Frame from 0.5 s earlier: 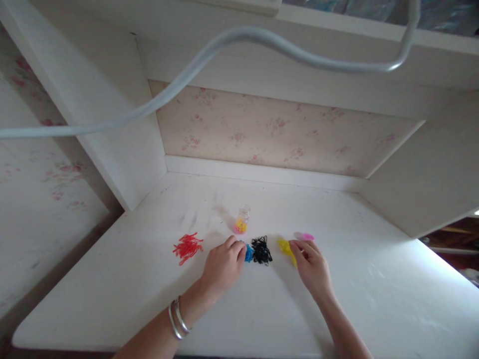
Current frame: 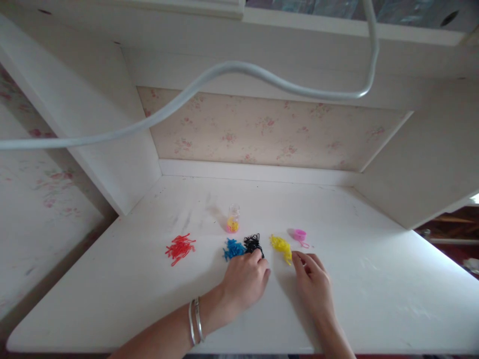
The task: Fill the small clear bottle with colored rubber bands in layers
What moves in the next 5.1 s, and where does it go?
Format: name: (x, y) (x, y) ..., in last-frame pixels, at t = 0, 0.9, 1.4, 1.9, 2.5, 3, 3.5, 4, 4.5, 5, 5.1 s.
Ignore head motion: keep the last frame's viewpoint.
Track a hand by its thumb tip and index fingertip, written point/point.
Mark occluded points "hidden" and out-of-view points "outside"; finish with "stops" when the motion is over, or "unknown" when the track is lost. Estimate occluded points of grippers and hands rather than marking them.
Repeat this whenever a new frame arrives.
yellow rubber band: hidden hidden (245, 226) (233, 207) hidden hidden hidden hidden hidden hidden hidden
yellow rubber band: hidden hidden hidden hidden hidden (287, 255) (287, 258) (276, 243) (235, 202) hidden hidden
left hand: (268, 269)/(263, 271) (280, 265)/(281, 263) (243, 230)/(243, 232) (227, 207)/(229, 209) (217, 224)/(219, 225) (219, 231)/(222, 234) (220, 234)/(223, 237) (220, 234)/(222, 239) stops
right hand: (295, 255)/(290, 256) (307, 270)/(304, 259) unknown

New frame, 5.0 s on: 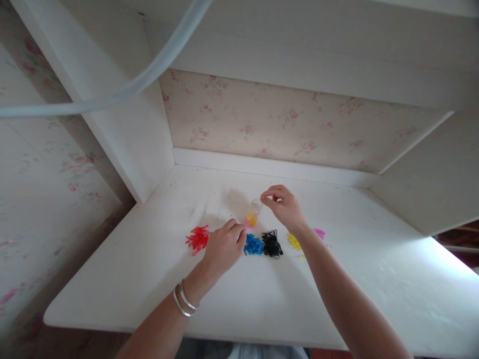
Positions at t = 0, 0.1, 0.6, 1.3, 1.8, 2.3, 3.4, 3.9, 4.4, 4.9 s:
yellow rubber band: hidden hidden hidden (312, 258) (309, 257) (309, 254) (260, 203) hidden hidden hidden
left hand: (245, 230)/(245, 235) (245, 230)/(245, 235) (276, 247)/(275, 249) (303, 253)/(301, 255) (258, 200)/(259, 199) (259, 205)/(261, 204) (265, 253)/(270, 260) (267, 253)/(271, 258) (294, 253)/(291, 253) (293, 247)/(296, 247)
right hand: (263, 196)/(261, 198) (270, 197)/(268, 199) (323, 261)/(317, 262) (316, 264)/(309, 264) (316, 263)/(310, 262) (314, 260)/(308, 260) (267, 199)/(260, 201) (317, 238)/(310, 238) (317, 258)/(314, 258) (326, 257)/(318, 259)

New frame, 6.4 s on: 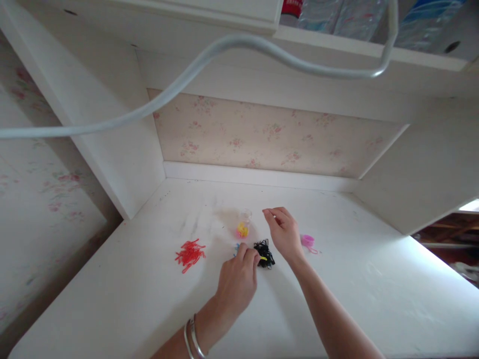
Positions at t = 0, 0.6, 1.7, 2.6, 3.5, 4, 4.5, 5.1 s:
yellow rubber band: (263, 257) (246, 211) hidden hidden hidden hidden hidden hidden
left hand: (256, 257)/(257, 259) (242, 214)/(240, 213) (249, 245)/(251, 245) (251, 254)/(250, 259) (285, 276)/(278, 276) (296, 269)/(298, 266) (266, 226)/(266, 226) (245, 208)/(248, 209)
right hand: (267, 212)/(262, 215) (304, 261)/(300, 258) (309, 254)/(303, 256) (249, 208)/(247, 212) (307, 256)/(303, 258) (302, 262)/(295, 259) (304, 258)/(298, 258) (310, 255)/(305, 258)

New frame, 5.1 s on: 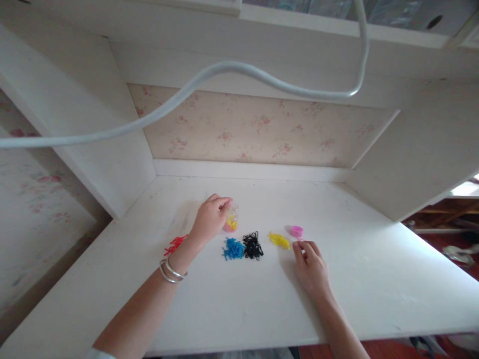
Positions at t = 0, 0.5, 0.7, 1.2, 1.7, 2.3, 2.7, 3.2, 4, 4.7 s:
yellow rubber band: hidden (267, 222) (243, 208) hidden hidden hidden hidden hidden hidden hidden
yellow rubber band: hidden hidden hidden hidden hidden hidden hidden (270, 234) (232, 212) hidden
left hand: (229, 202)/(233, 202) (212, 224)/(216, 225) (211, 224)/(215, 227) (210, 225)/(215, 228) (218, 229)/(222, 230) (274, 246)/(271, 247) (271, 243)/(273, 245) (266, 235)/(265, 237) (228, 206)/(227, 206) (224, 226)/(226, 227)
right hand: (295, 245)/(292, 248) (274, 224)/(269, 227) (250, 206)/(247, 210) (236, 202)/(233, 205) (279, 221)/(276, 225) (292, 245)/(287, 243) (290, 247)/(286, 244) (288, 246)/(284, 244) (285, 247)/(282, 246) (290, 242)/(287, 243)

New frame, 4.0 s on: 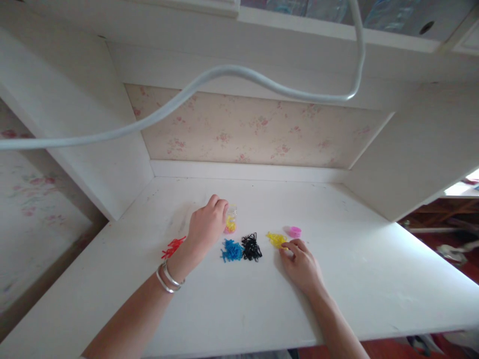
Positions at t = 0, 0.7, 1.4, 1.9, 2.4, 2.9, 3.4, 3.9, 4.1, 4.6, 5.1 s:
yellow rubber band: hidden hidden hidden hidden hidden hidden hidden (254, 213) (238, 204) (230, 201) (230, 207)
left hand: (226, 207)/(225, 208) (222, 228)/(224, 228) (221, 241)/(224, 243) (220, 241)/(222, 245) (260, 257)/(258, 262) (276, 248)/(274, 250) (271, 243)/(274, 242) (248, 216)/(248, 220) (232, 207)/(234, 210) (224, 205)/(224, 207) (225, 206)/(225, 207)
right hand: (283, 248)/(281, 247) (288, 243)/(286, 244) (238, 206)/(236, 208) (244, 207)/(241, 210) (289, 238)/(286, 239) (288, 251)/(285, 248) stops

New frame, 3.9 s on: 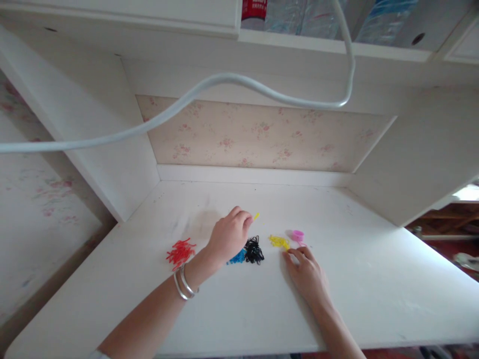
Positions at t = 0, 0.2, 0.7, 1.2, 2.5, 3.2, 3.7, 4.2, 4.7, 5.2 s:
yellow rubber band: (256, 215) (241, 206) (232, 204) (233, 209) hidden hidden hidden hidden hidden hidden
left hand: (250, 218)/(250, 223) (235, 209)/(236, 212) (226, 207)/(227, 210) (228, 209)/(228, 210) (227, 243)/(231, 245) (228, 245)/(230, 246) (227, 246)/(229, 249) (228, 246)/(230, 249) (269, 254)/(266, 255) (273, 249)/(276, 250)
right hand: (287, 253)/(286, 253) (287, 253)/(285, 253) (287, 253)/(286, 252) (288, 254)/(286, 252) (292, 252)/(289, 253) (293, 232)/(292, 236) (239, 202)/(240, 207) (251, 209)/(250, 212) (292, 246)/(290, 248) (291, 250)/(286, 249)

